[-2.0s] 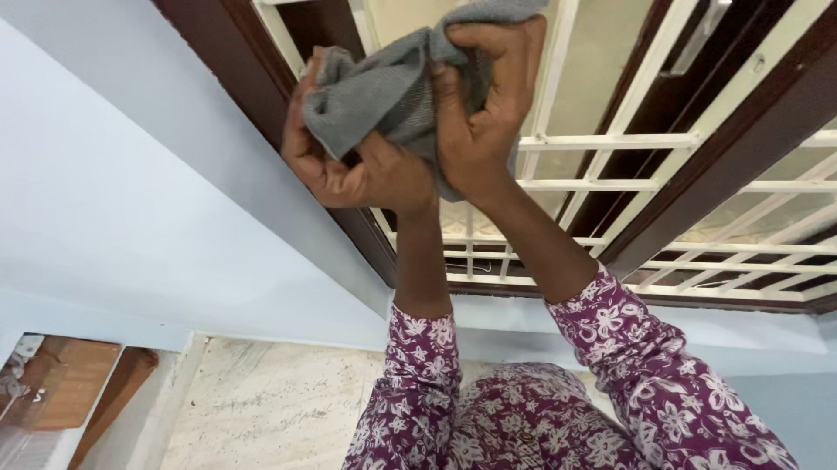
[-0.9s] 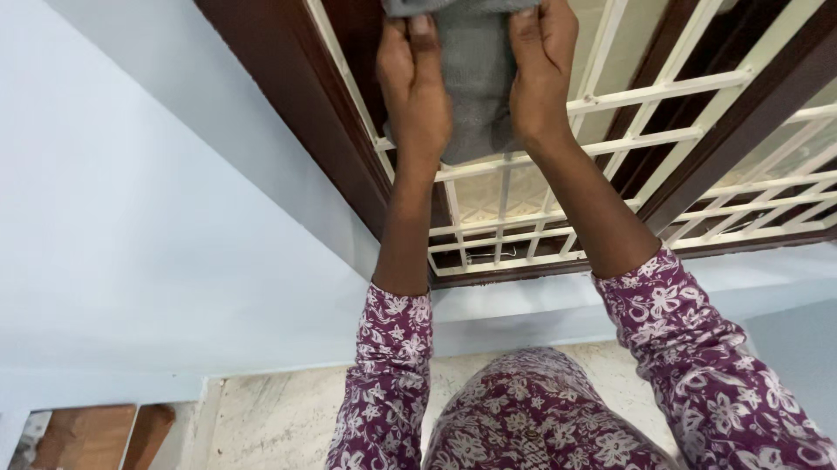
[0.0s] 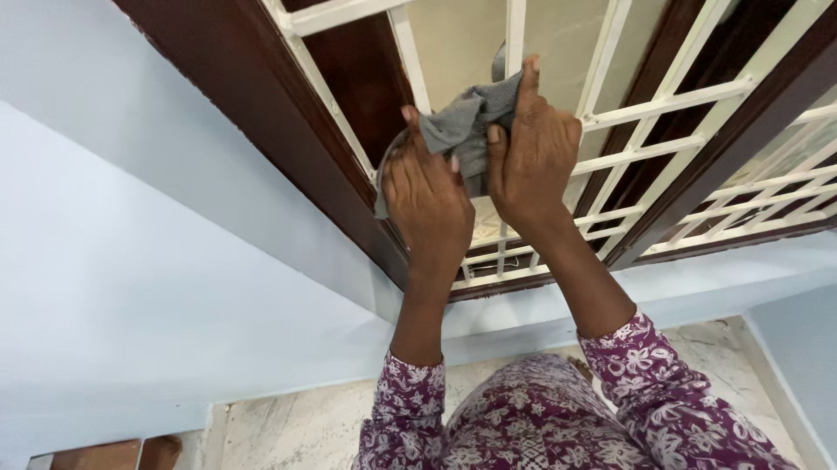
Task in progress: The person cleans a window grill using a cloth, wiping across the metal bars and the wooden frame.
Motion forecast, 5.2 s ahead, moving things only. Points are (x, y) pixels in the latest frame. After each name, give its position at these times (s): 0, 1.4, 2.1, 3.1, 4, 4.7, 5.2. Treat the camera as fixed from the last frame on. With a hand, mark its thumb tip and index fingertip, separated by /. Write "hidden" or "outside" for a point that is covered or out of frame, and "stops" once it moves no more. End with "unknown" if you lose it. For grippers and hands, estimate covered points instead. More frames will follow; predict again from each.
gray cleaning cloth: (464, 131) (411, 230) (461, 232) (627, 262) (595, 172) (836, 124) (616, 140)
left hand: (453, 161)/(421, 126) (443, 241)/(427, 226) (474, 239)/(467, 224) (590, 277)/(579, 229) (579, 209)/(580, 185) (793, 186)/(816, 121) (589, 204)/(562, 154)
right hand: (498, 122)/(538, 66) (452, 251)/(447, 240) (485, 244)/(485, 232) (646, 255)/(657, 248) (604, 182)/(604, 167) (827, 103)/outside (649, 130)/(654, 101)

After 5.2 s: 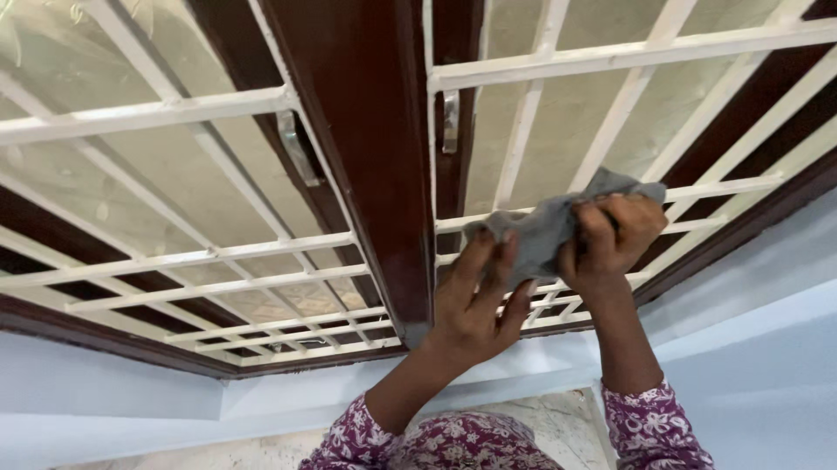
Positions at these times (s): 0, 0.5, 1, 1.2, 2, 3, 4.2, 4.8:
gray cleaning cloth: (552, 228) (505, 206) (687, 178) (756, 163) (435, 195) (481, 306) (489, 223) (497, 128)
left hand: (527, 281)/(510, 236) (477, 238)/(482, 216) (656, 208)/(662, 203) (709, 206)/(724, 191) (401, 276)/(326, 253) (485, 335)/(457, 319) (507, 314)/(446, 282) (679, 301)/(642, 221)
right hand: (576, 223)/(582, 201) (493, 224)/(496, 219) (662, 202)/(668, 208) (713, 186)/(723, 201) (445, 207)/(486, 173) (449, 315)/(451, 290) (441, 268)/(468, 212) unknown

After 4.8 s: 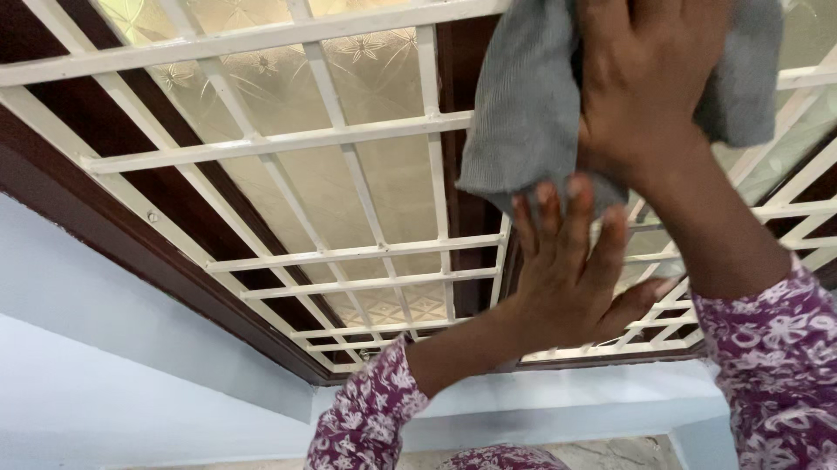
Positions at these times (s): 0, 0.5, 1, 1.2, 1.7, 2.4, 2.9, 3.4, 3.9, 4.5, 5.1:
gray cleaning cloth: (500, 151) (495, 39) (460, 141) (491, 170) (484, 312) (472, 334) (474, 338) (465, 322) (525, 298) (547, 291) (559, 296)
left hand: (667, 292)/(614, 214) (655, 28)/outside (568, 212)/(550, 199) (547, 276)/(533, 266) (524, 350)/(509, 329) (502, 383)/(468, 357) (448, 345)/(447, 346) (446, 335)/(440, 324) (517, 304)/(497, 279) (530, 278)/(526, 281) (541, 277)/(542, 271)

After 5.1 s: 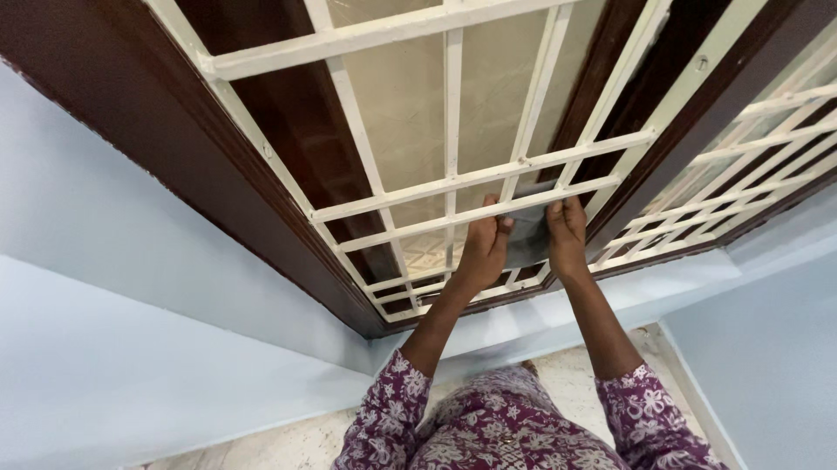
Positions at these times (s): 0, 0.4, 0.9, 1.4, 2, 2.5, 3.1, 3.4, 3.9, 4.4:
gray cleaning cloth: (528, 232) (530, 234) (524, 241) (519, 255) (518, 255) (528, 243) (481, 278) (470, 262) (442, 264) (446, 268)
left hand: (508, 216)/(509, 208) (511, 222)/(510, 210) (507, 236)/(502, 224) (500, 253)/(494, 244) (501, 252)/(495, 231) (509, 241)/(504, 224) (481, 332)/(412, 323) (464, 308)/(441, 276) (438, 285)/(405, 265) (425, 269)/(409, 243)
right hand: (553, 199)/(541, 191) (557, 207)/(546, 190) (549, 221)/(542, 201) (543, 232)/(533, 218) (542, 232)/(537, 215) (553, 220)/(541, 210) (499, 262)/(491, 241) (483, 239)/(469, 237) (471, 241)/(455, 237) (468, 251)/(455, 243)

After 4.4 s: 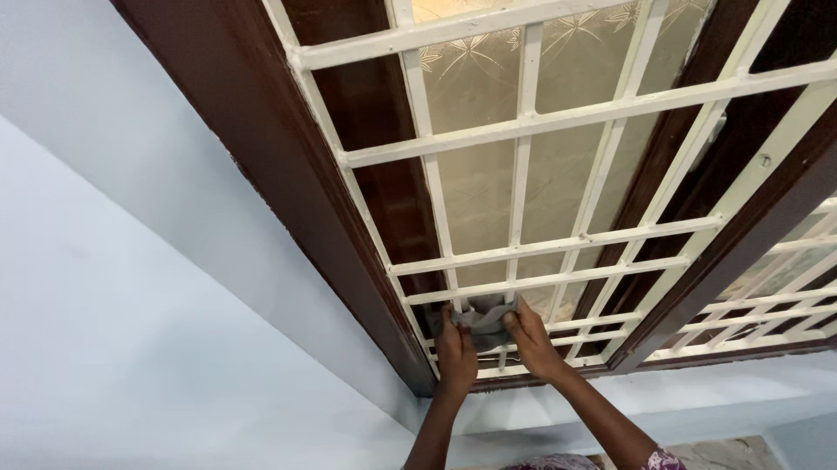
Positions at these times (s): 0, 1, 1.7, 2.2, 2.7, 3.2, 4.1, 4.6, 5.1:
gray cleaning cloth: (485, 322) (481, 317) (490, 322) (491, 325) (442, 309) (531, 318) (418, 313) (553, 304) (451, 263)
left hand: (464, 322)/(450, 295) (459, 311)/(454, 285) (468, 314)/(458, 285) (466, 325)/(453, 298) (449, 376)/(399, 362) (419, 444)/(388, 424) (433, 444)/(412, 426) (448, 438)/(431, 421) (487, 362)/(464, 337)
right hand: (508, 308)/(495, 299) (505, 296)/(498, 299) (510, 306)/(500, 295) (511, 316)/(506, 302) (438, 324)/(432, 304) (546, 289)/(548, 302) (410, 332)/(404, 325) (551, 286)/(563, 300) (425, 276)/(419, 278)

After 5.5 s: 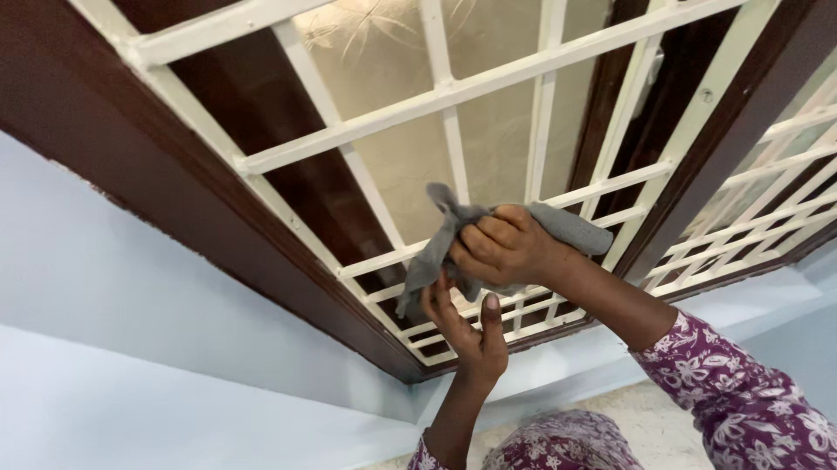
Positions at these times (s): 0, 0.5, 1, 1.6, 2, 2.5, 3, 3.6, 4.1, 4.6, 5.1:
gray cleaning cloth: (455, 235) (466, 245) (492, 255) (548, 217) (638, 173) (768, 111) outside outside (721, 275) (582, 347) (473, 395)
left hand: (490, 301)/(438, 272) (519, 293)/(468, 262) (531, 300)/(477, 268) (542, 245)/(545, 225) (635, 202)/(643, 182) (717, 167)/(743, 133) (763, 211)/(825, 184) (754, 223)/(761, 194) (657, 313)/(676, 294) (563, 400)/(567, 360) (466, 418)/(454, 394)
right hand: (460, 244)/(457, 245) (478, 250)/(472, 249) (516, 244)/(515, 243) (569, 216)/(571, 220) (657, 181)/(663, 178) (772, 142)/(790, 110) (836, 116)/outside (800, 146)/outside (651, 268)/(673, 254) (572, 352)/(586, 330) (495, 425)/(482, 391)

